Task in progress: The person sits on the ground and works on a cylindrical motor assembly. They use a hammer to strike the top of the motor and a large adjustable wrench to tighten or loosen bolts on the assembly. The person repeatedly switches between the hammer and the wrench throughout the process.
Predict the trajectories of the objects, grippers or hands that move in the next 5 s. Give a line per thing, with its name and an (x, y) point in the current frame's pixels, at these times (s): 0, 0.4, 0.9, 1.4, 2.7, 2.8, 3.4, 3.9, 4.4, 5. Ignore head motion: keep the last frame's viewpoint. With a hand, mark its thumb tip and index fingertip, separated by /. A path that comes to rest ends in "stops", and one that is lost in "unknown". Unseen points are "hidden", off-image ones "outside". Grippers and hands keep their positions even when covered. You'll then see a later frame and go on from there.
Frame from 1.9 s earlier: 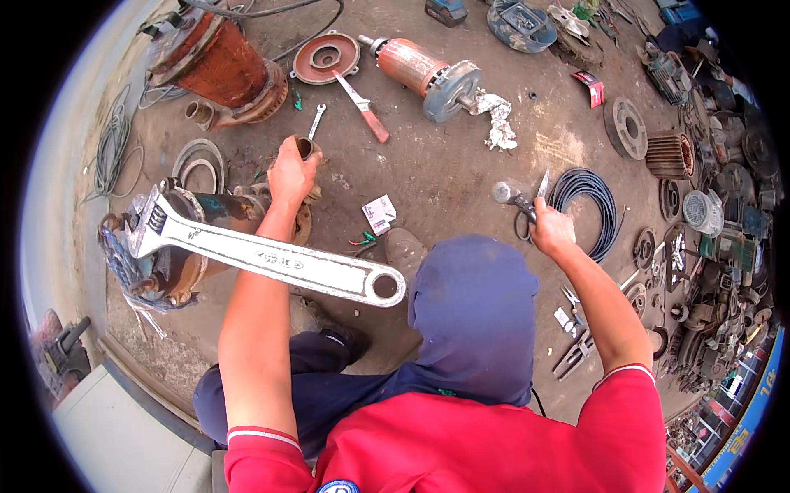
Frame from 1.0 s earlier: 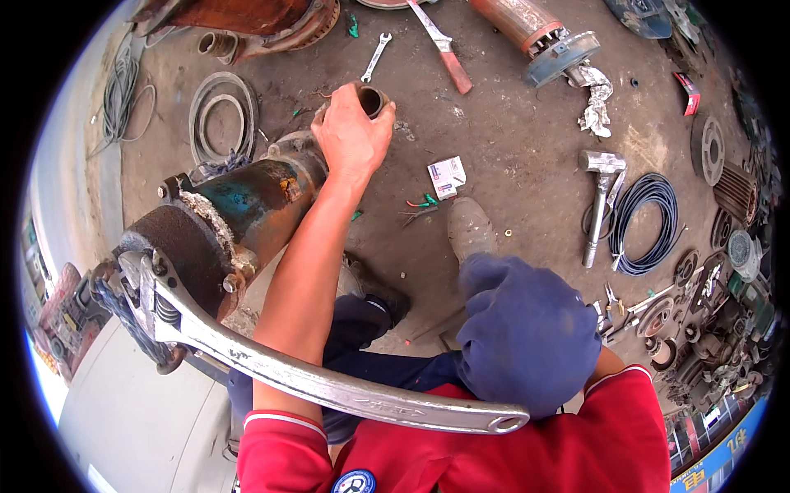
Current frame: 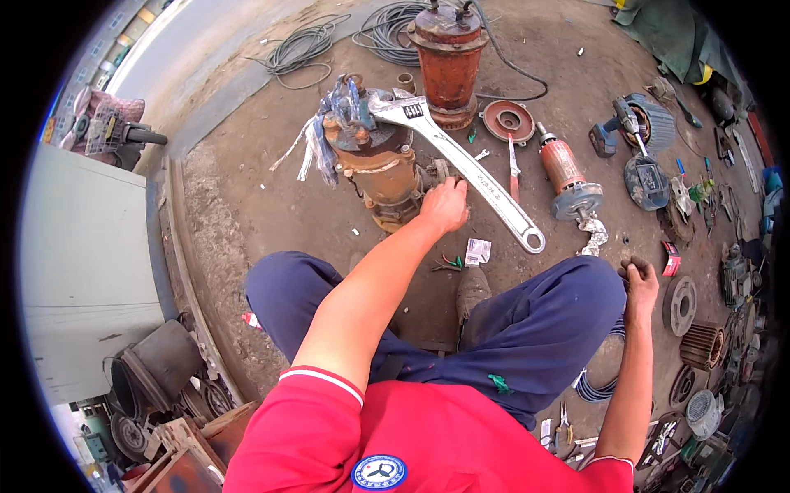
large silver adjustable wrench: (467, 166) (478, 146) (438, 207) (439, 215) (506, 181) (544, 174) (563, 170) (560, 177) (587, 181) (538, 196)
small rusty hex nut: hidden (391, 97) (375, 113) (381, 110) (386, 117) stops
left hand: (464, 208)/(460, 192) (478, 236)/(472, 218) (484, 224)/(476, 193) (480, 228)/(479, 198) (499, 443)/(506, 417) (484, 441)/(491, 415) (498, 403)/(506, 371) (507, 387)/(515, 352) (474, 314)/(474, 299) (453, 329)/(457, 318)
right hand: (626, 269)/(624, 262) (490, 217)/(494, 202) (417, 279)/(426, 273) (417, 283)/(426, 271) (469, 235)/(475, 241) (486, 222)/(492, 226) (511, 213)/(517, 216) (514, 223)/(519, 220) (520, 231)/(524, 224) (468, 144)/(463, 149)

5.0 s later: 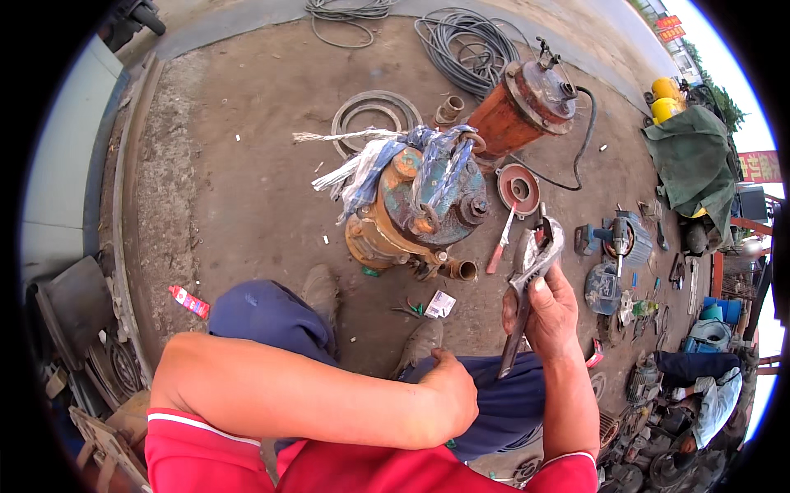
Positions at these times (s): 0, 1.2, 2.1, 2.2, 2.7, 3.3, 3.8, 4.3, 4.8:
large silver adjustable wrench: (526, 290) (527, 260) (515, 284) (516, 283) (521, 271) (504, 291) (506, 268) (524, 250) (531, 234)
left hand: (436, 414)/(436, 400) (470, 309)/(482, 293) (488, 275)/(483, 271) (484, 280)/(480, 277) (475, 286)/(470, 278) (480, 281)/(474, 282) (477, 281)/(471, 278) (468, 280)/(467, 274) (468, 281)/(467, 275)
right hand: (539, 277)/(518, 261) (530, 268)/(525, 280) (555, 331)/(546, 335) (550, 337)/(542, 341) (552, 327)/(540, 330) (535, 348)/(525, 352) (517, 351)/(531, 331) (545, 309)/(563, 287) (552, 302)/(568, 280)

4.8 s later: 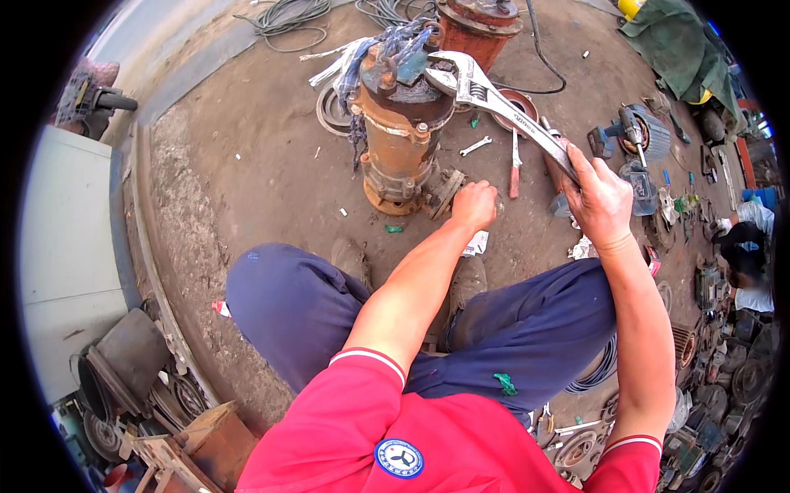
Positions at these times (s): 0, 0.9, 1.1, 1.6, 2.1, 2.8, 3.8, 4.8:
large silver adjustable wrench: (512, 116) (504, 130) (509, 127) (502, 118) (511, 124) (509, 129) (496, 160) (537, 89)
left hand: (490, 206)/(488, 201) (491, 200)/(480, 196) (489, 201)/(483, 196) (486, 186)/(478, 187) (491, 194)/(483, 192) (492, 192)/(481, 194) (495, 190)/(484, 195) (492, 198)/(478, 195)
right hand: (568, 180)/(570, 146) (552, 182)/(561, 151) (555, 183)/(562, 154) (557, 174)/(558, 145) (564, 178)/(562, 146) (555, 182)/(561, 153) (546, 223)/(542, 232) (590, 186)/(594, 177)

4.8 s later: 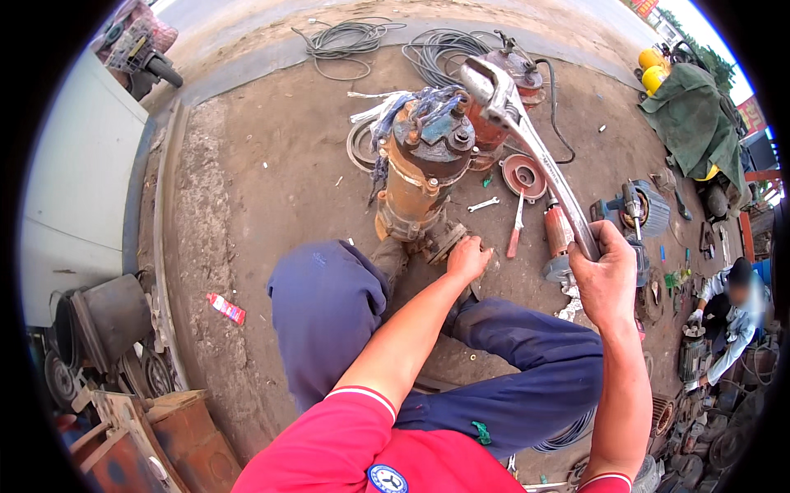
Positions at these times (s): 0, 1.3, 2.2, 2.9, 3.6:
large silver adjustable wrench: (543, 158) (649, 271) (655, 243) (546, 350) hidden
left hand: (491, 254)/(479, 249) (434, 144)/(441, 127) (449, 138)/(446, 127) (388, 93)/(379, 73) (413, 107)/(399, 98)
right hand: (575, 245)/(580, 238) (642, 265)/(630, 251) (641, 245)/(625, 238) (525, 370)/(528, 376) (530, 368)/(544, 367)

